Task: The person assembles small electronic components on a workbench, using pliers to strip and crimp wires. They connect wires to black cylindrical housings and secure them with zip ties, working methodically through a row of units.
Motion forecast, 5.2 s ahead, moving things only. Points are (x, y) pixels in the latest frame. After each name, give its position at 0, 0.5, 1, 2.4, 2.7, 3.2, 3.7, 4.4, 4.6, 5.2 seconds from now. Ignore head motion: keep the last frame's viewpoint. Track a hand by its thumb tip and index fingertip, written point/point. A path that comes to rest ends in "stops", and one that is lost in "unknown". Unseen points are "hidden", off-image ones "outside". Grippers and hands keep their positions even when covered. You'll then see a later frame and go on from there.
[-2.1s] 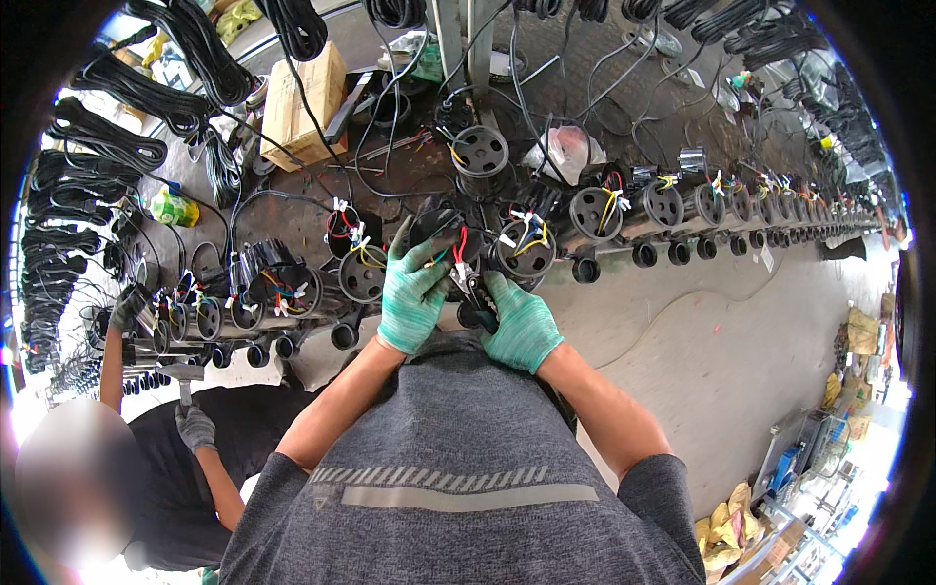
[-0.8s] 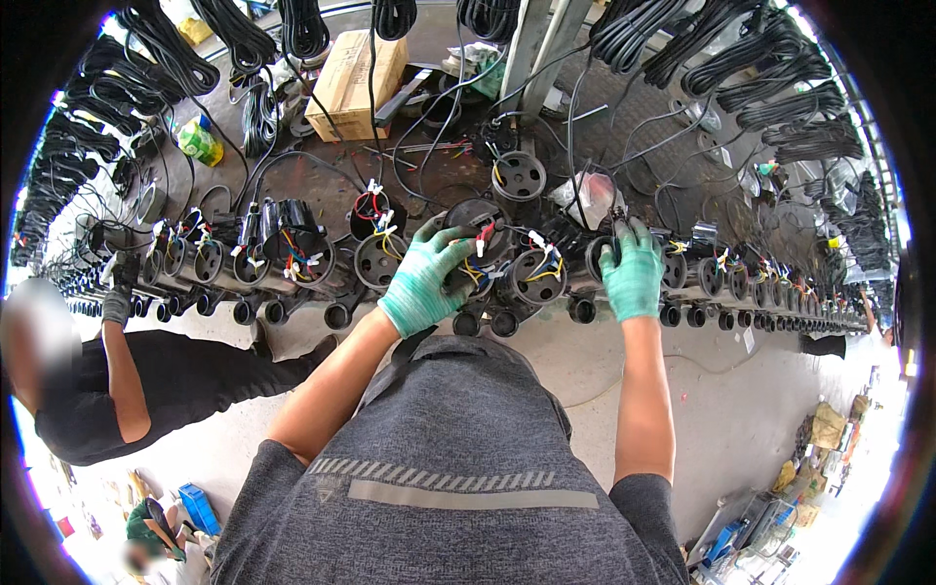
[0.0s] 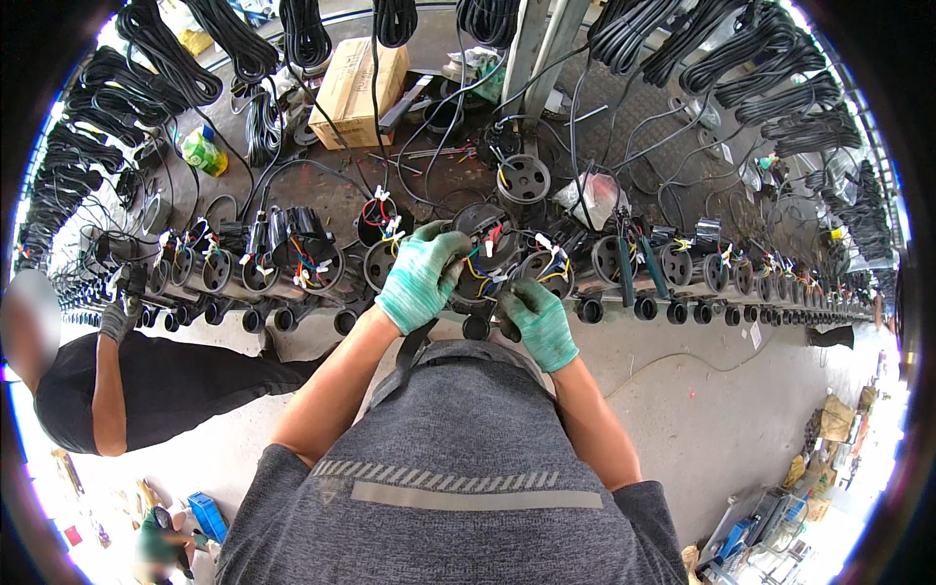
left hand: (458, 264)/(473, 238) (467, 271)/(488, 255) (470, 271)/(485, 264) (483, 278)/(485, 267) (488, 294)/(491, 275) (490, 291)/(493, 281) (496, 279)/(502, 258) (492, 285)/(501, 267) stops
right hand: (501, 299)/(499, 298) (518, 304)/(524, 299) (508, 317)/(502, 302) (507, 304)/(508, 288) (506, 291)/(510, 280) (512, 286)/(498, 293) (510, 305)/(507, 282) (505, 300)/(511, 286) (508, 287)/(499, 291) (515, 306)/(508, 284)

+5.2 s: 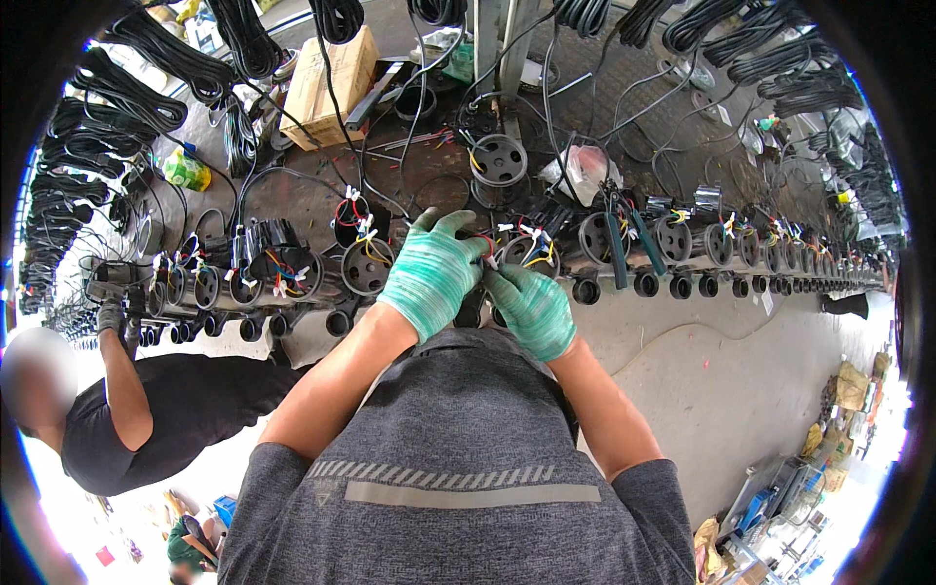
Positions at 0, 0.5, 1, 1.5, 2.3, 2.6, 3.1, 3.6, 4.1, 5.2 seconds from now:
green-handled crimping pliers: (622, 230) (622, 230) (622, 230) (622, 230) (622, 230) (622, 230) (622, 230) (619, 226) (621, 219) (483, 305)
black cylindrical housing cap with wires: (468, 237) (465, 243) (436, 249) (437, 255) (444, 246) (454, 244) stops
left hand: (471, 273)/(484, 257) (474, 282)/(482, 265) (474, 282)/(481, 271) (474, 288)/(473, 277) (476, 279)/(475, 269) stops
right hand: (499, 296)/(488, 275) (490, 286)/(492, 281) (621, 151)/(615, 142) (583, 183)/(579, 167) (520, 298)/(519, 286) (507, 292)/(503, 282) (491, 278)/(492, 280) (607, 253)/(650, 201) (608, 244)/(646, 203) (476, 327)/(483, 292)

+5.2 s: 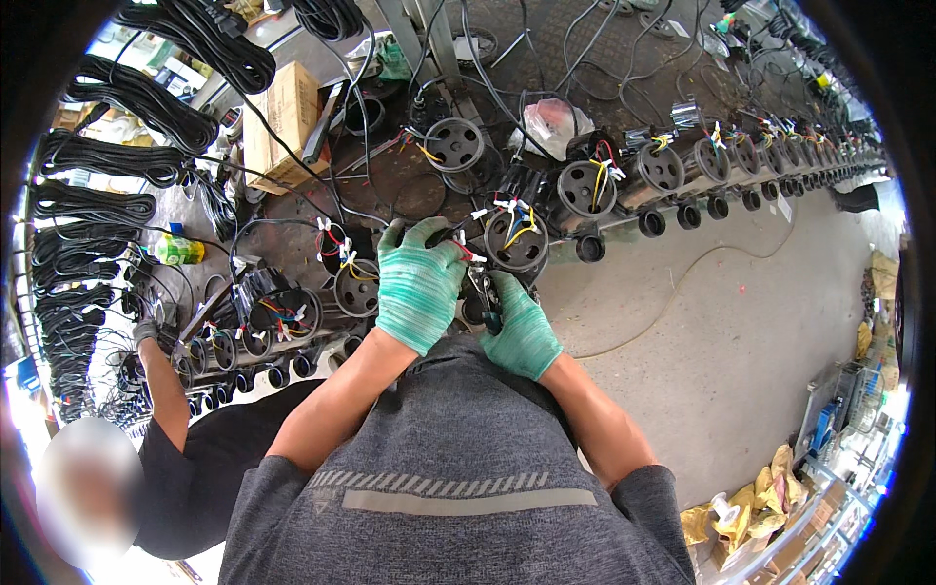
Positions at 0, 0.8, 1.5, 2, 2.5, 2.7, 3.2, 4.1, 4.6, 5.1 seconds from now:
green-handled crimping pliers: (484, 294) (579, 268) (695, 142) (713, 155) (726, 162) stops
black cylindrical housing cap with wires: (436, 243) (420, 242) (385, 206) (389, 221) (395, 209) (395, 214) (388, 227) stops
black cylindrical housing cap with wires: (430, 111) (430, 111) (430, 111) (430, 111) (430, 111) (429, 122) (328, 87) (379, 223) (336, 231) (322, 231)
left hand: (457, 269)/(459, 258) (445, 296)/(451, 275) (384, 228)/(380, 193) (369, 248)/(373, 230) (373, 253)/(374, 238) (373, 255)/(373, 240) (371, 249)/(373, 230) (310, 229)/(343, 178) (314, 237)/(321, 206) (299, 231)/(306, 200)
right hand: (484, 317)/(481, 281) (569, 298)/(577, 224) (692, 165)/(694, 125) (714, 168)/(709, 132) (490, 120)/(463, 113) (446, 102)/(434, 88) (352, 49)/(334, 54) (338, 104)/(314, 76) (425, 284)/(452, 316) (409, 305)/(399, 268)

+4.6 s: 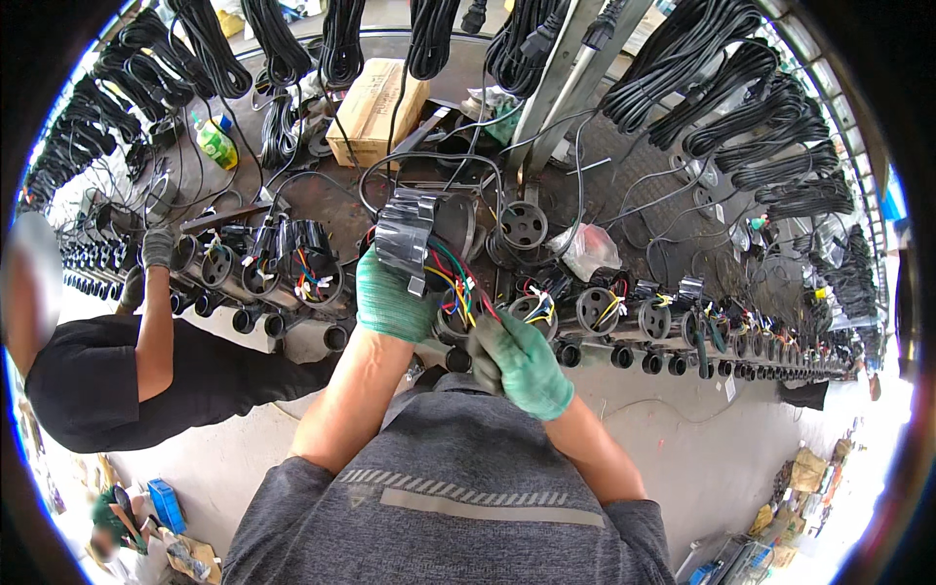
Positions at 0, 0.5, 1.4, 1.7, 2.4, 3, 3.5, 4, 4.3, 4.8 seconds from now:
black cylindrical housing cap with wires: (421, 237) (413, 230) (489, 259) (517, 278) (459, 252) (527, 300) (528, 295) (531, 301) stops
left hand: (397, 229)/(421, 210) (392, 217)/(415, 197) (442, 226)/(465, 204) (454, 232)/(470, 207) (435, 247)/(458, 232) (497, 281)/(489, 254) (525, 295)/(531, 281) (530, 290)/(536, 276) (534, 288)/(538, 274) (545, 294)/(548, 281)
right hand: (485, 322)/(479, 356) (470, 331)/(466, 299) (558, 310)/(531, 288) (580, 297)/(556, 284) (607, 369)/(609, 345) (554, 286)/(547, 278) (573, 276)/(563, 275) (597, 303)/(602, 283) (588, 309)/(589, 296) (591, 327)/(584, 314)

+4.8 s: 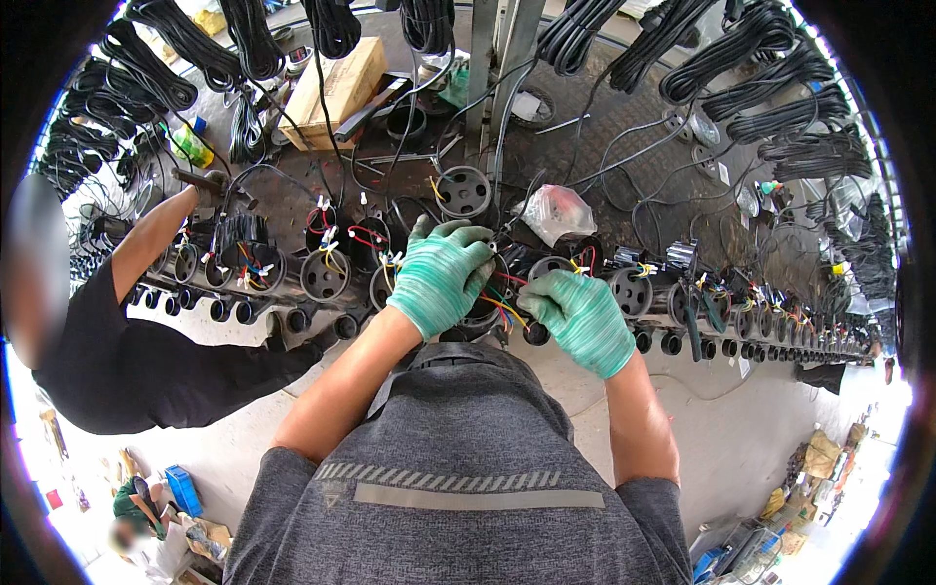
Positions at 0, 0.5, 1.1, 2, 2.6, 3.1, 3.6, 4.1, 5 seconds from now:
left hand: (483, 266)/(487, 251) (486, 272)/(489, 255) (488, 272)/(496, 253) (496, 268)/(503, 258) (497, 272)/(505, 258) (493, 273)/(503, 259) (501, 277)/(507, 263) (493, 275)/(501, 262) (498, 265)/(502, 254)
right hand: (530, 303)/(524, 288) (524, 266)/(512, 254) (515, 269)/(517, 262) (527, 269)/(521, 251) (532, 264)/(524, 251) (535, 267)/(527, 253) (548, 231)/(539, 220) (551, 228)/(550, 224) (565, 215)/(559, 202)

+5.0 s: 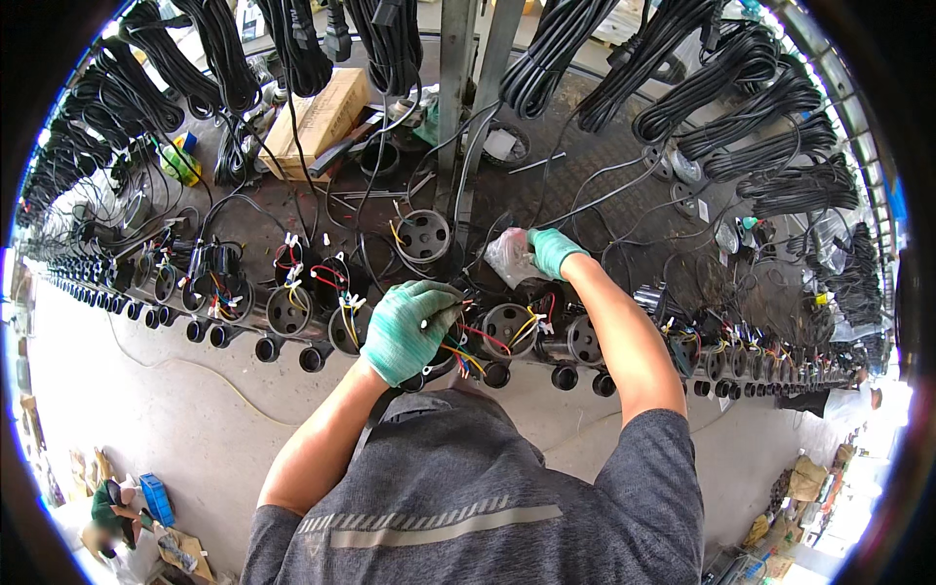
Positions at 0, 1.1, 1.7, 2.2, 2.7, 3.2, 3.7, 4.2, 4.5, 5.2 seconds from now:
green-handled crimping pliers: (680, 350) (680, 350) (680, 350) (662, 342) (476, 323) (465, 319) (462, 326) (592, 314) (587, 321) (592, 344)
black cylindrical housing cap with wires: (440, 325) (436, 325) (427, 330) (430, 329) (426, 317) (425, 317) (425, 318) (427, 311) (419, 309) (431, 312)
left hand: (449, 312)/(453, 301) (448, 312)/(454, 298) (433, 311)/(443, 299) (435, 310)/(448, 297) (432, 301)/(442, 288) (432, 304)/(440, 287) (432, 308)/(440, 294) (433, 305)/(439, 290) (430, 297)/(441, 282) (421, 305)/(447, 297)
right hand: (532, 256)/(527, 242) (477, 306)/(476, 297) (556, 316)/(573, 295) (648, 370)/(668, 323) (489, 348)/(488, 287) (477, 349)/(475, 288) (468, 355)/(471, 293) (582, 331)/(599, 281) (574, 333)/(588, 303) (456, 352)/(455, 338)

